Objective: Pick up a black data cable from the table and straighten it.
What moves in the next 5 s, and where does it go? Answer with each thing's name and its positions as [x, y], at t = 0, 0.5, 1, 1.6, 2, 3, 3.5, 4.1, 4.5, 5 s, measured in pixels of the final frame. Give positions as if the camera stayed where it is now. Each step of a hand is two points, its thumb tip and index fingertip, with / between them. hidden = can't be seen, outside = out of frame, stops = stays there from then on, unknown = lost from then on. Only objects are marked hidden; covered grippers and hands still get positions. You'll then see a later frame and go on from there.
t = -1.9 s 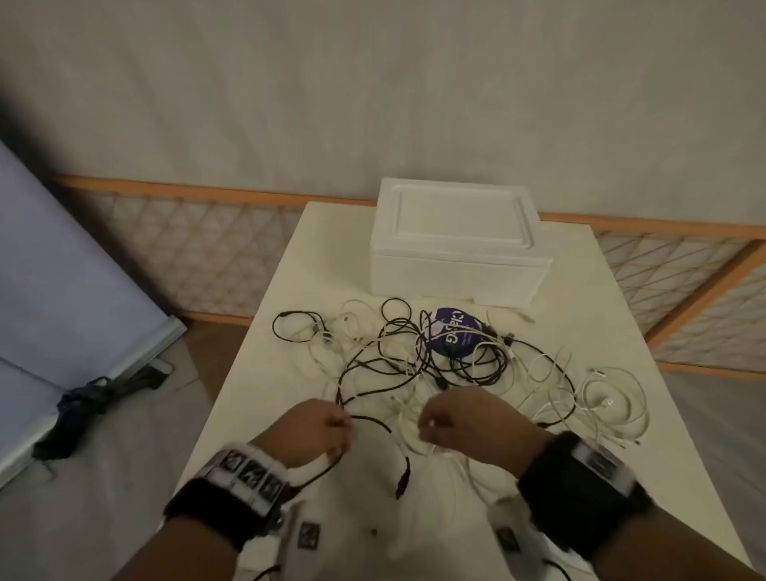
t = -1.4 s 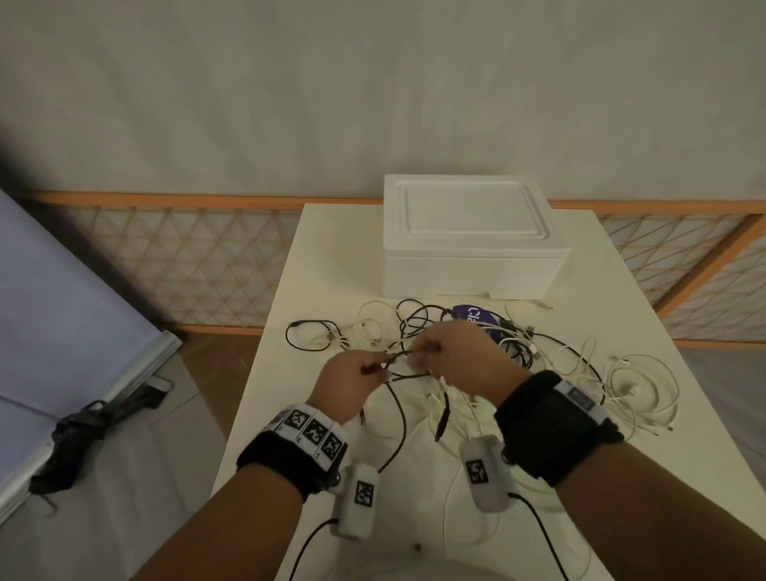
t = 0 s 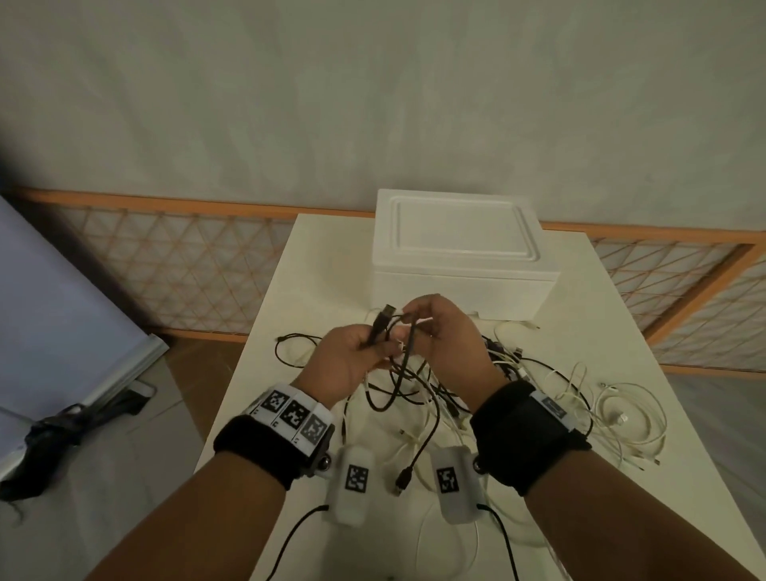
black braided data cable: [401, 365] [387, 340] [403, 311] [429, 298] [431, 286] [436, 248] [467, 230] [443, 248] [528, 211] [458, 264]
left hand: [392, 343]/[397, 345] [387, 328]/[394, 317] [394, 300]/[401, 300] [400, 304]/[418, 283] [409, 353]/[412, 354] [418, 316]/[431, 311] [399, 289]/[412, 288] [407, 286]/[417, 279] [422, 340]/[430, 342] [394, 219]/[410, 219]
right hand: [397, 329]/[402, 318] [428, 321]/[413, 321] [408, 309]/[409, 297] [412, 277]/[407, 291] [474, 225]/[458, 232] [415, 276]/[411, 282] [408, 332]/[409, 323] [416, 314]/[420, 322] [435, 254]/[433, 272] [400, 355]/[396, 349]

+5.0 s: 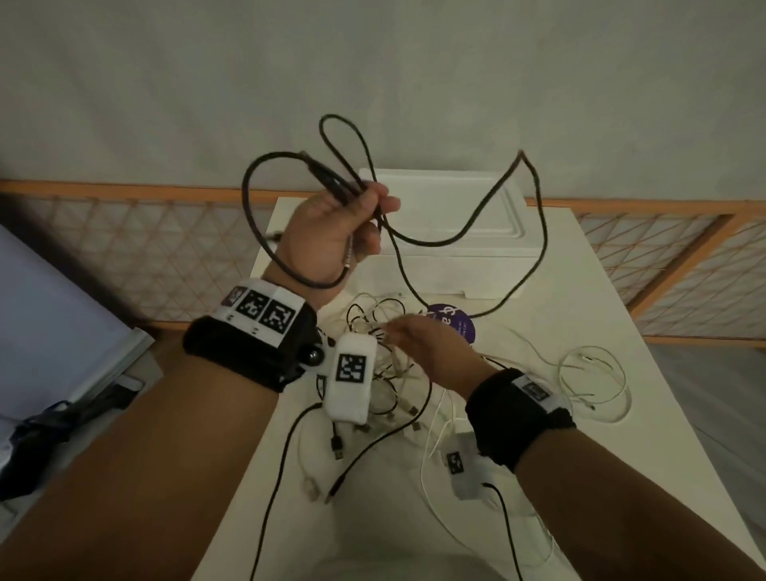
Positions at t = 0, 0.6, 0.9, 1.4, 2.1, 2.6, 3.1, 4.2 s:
black braided data cable: [437, 242] [515, 292] [422, 330] [388, 326] [476, 366] [433, 326] [440, 326] [410, 314]
left hand: [370, 198]/[386, 196] [363, 305]/[371, 314] [349, 318]/[363, 328] [272, 308]/[284, 322] [408, 294]/[412, 317] [319, 297]/[309, 309] [324, 293]/[308, 314] [298, 306]/[283, 317]
right hand: [384, 338]/[381, 332] [508, 289]/[505, 301] [409, 379]/[417, 395] [402, 328]/[398, 324] [412, 317]/[438, 316] [446, 328]/[456, 330] [473, 330]/[480, 329] [480, 310]/[476, 315]

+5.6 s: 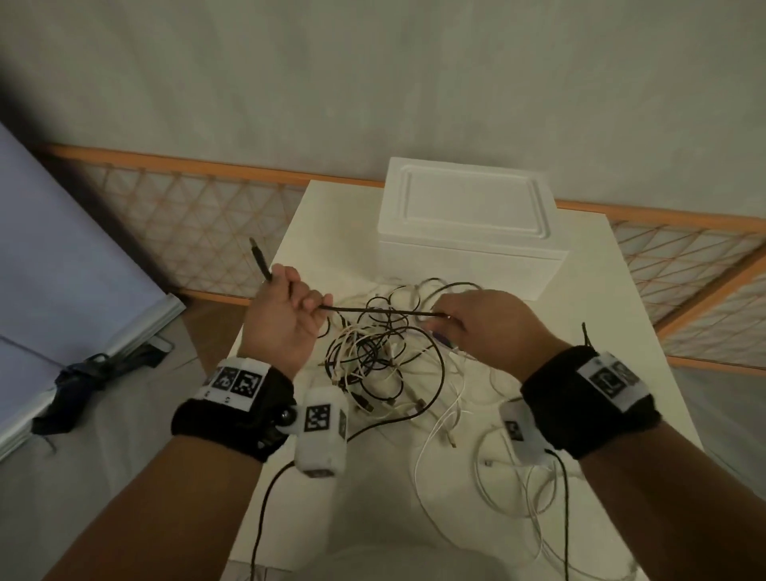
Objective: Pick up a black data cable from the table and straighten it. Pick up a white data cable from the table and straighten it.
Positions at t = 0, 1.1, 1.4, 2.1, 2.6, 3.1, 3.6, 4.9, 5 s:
black braided data cable: [401, 313] [431, 329] [470, 431] [458, 442] [553, 485] [553, 475] [573, 474] [439, 443] [437, 441]
black data cable: [440, 383] [440, 383] [440, 383] [440, 383] [441, 385] [407, 369] [410, 362] [359, 433] [356, 426]
left hand: [276, 263]/[294, 276] [198, 328]/[212, 326] [272, 366]/[285, 370] [269, 397]/[279, 403] [289, 429]/[304, 435] [302, 371]/[321, 364] [322, 360]/[342, 347] [234, 355]/[234, 372] [235, 359]/[242, 369]
right hand: [421, 317]/[440, 321] [647, 310]/[669, 329] [569, 386]/[540, 340] [523, 377]/[517, 370] [351, 441]/[350, 432] [306, 370]/[307, 373] [314, 359]/[327, 380] [393, 395]/[412, 416] [396, 392]/[432, 423]

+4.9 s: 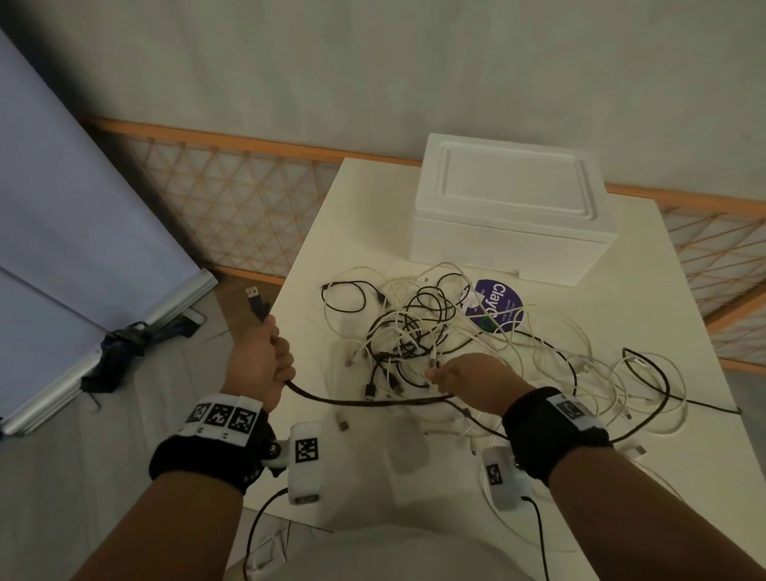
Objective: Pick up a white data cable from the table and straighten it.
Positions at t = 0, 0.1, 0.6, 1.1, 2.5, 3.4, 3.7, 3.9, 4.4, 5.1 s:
black braided data cable: [473, 419] [471, 417] [622, 462] [631, 464] [571, 457] [586, 444] [580, 449] [579, 450] [584, 418] [591, 428]
black data cable: [395, 401] [393, 393] [463, 352] [473, 374] [380, 471] [399, 428] [401, 432] [403, 433] [365, 382] [405, 439]
white data cable: [339, 401] [339, 401] hidden hidden [349, 351] [375, 323] [374, 326] [377, 321] [361, 356] [400, 322]
left hand: [273, 321]/[274, 336] [274, 325]/[281, 334] [370, 317]/[383, 316] [358, 332]/[360, 362] [312, 379]/[312, 386] [372, 307]/[380, 316] [368, 311]/[372, 319] [372, 316]/[380, 326] [257, 297]/[256, 310] [387, 336]/[394, 331]
right hand: [427, 370]/[444, 393] [430, 367]/[465, 400] [381, 379]/[391, 374] [417, 405]/[428, 409] [357, 370]/[331, 357] [372, 327]/[373, 327] [372, 326]/[376, 328] [378, 320]/[383, 325] [407, 363]/[416, 371] [409, 292]/[409, 298]

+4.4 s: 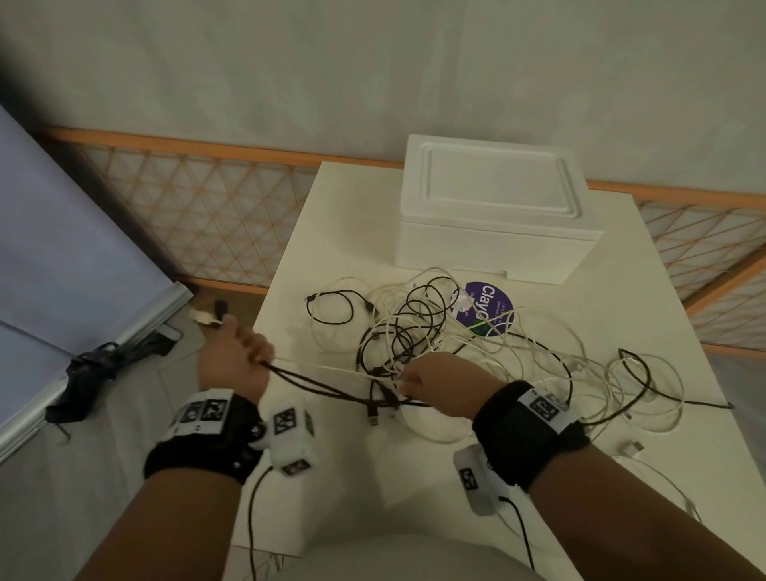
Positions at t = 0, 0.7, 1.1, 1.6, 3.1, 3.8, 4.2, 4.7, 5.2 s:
black braided data cable: [586, 423] [599, 437] [462, 443] [466, 451] [431, 451] [425, 448] [427, 402] [438, 469] [438, 464]
black data cable: [359, 399] [407, 460] [419, 438] [423, 441] [403, 433] [414, 405] [385, 392] [420, 454] [414, 445]
white data cable: [353, 373] [394, 336] [391, 327] [414, 359] [380, 337] [377, 338] [374, 357] [394, 340] [356, 361]
left hand: [238, 317]/[237, 332] [381, 351]/[388, 346] [351, 330]/[350, 324] [363, 358]/[354, 367] [336, 332]/[347, 341] [359, 298]/[379, 299] [292, 291]/[283, 317] [381, 350]/[378, 347] [403, 312]/[411, 316]
right hand: [403, 378]/[412, 384] [403, 305]/[402, 311] [376, 389]/[376, 377] [437, 354]/[434, 326] [388, 333]/[392, 331] [378, 344]/[373, 332] [414, 365]/[425, 365] [418, 333]/[421, 336] [393, 361]/[384, 345]

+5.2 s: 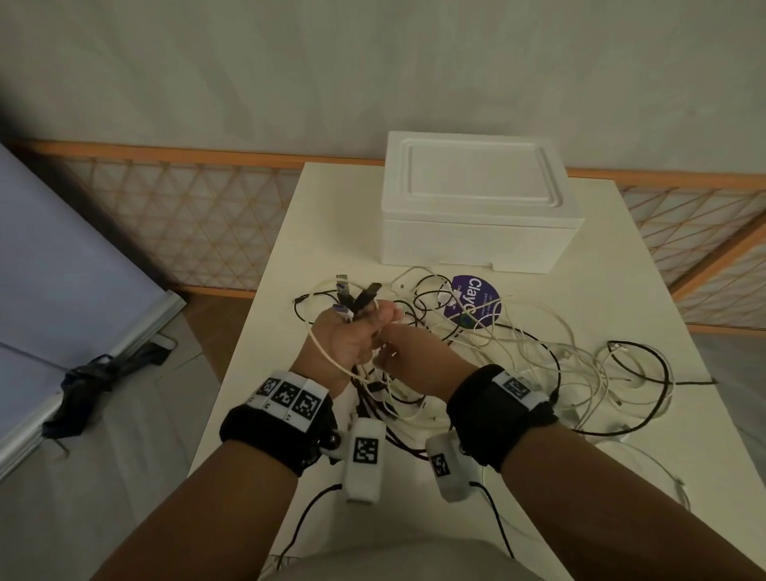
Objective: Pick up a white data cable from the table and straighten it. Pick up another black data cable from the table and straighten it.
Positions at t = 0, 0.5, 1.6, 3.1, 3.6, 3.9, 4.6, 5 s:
black braided data cable: [425, 456] [417, 437] [417, 428] [441, 386] [423, 390] [547, 428] [411, 360] [447, 369]
black data cable: [401, 440] [411, 420] [394, 408] [394, 386] [398, 425] [377, 380] [372, 359] [409, 357]
white data cable: [341, 359] [387, 284] [376, 265] [488, 250] [516, 302] [520, 328] [398, 358] [422, 361]
left hand: [385, 309]/[393, 312] [382, 311]/[379, 315] [382, 287]/[377, 286] [345, 314]/[339, 313] [342, 298]/[350, 306] [326, 305]/[334, 319] [235, 313]/[226, 323] [281, 332]/[287, 334]
right hand: [379, 358]/[370, 342] [404, 291]/[399, 272] [396, 313]/[386, 298] [501, 188]/[501, 177] [364, 353]/[381, 286] [359, 379]/[353, 347] [461, 362]/[489, 367] [541, 355]/[566, 408]

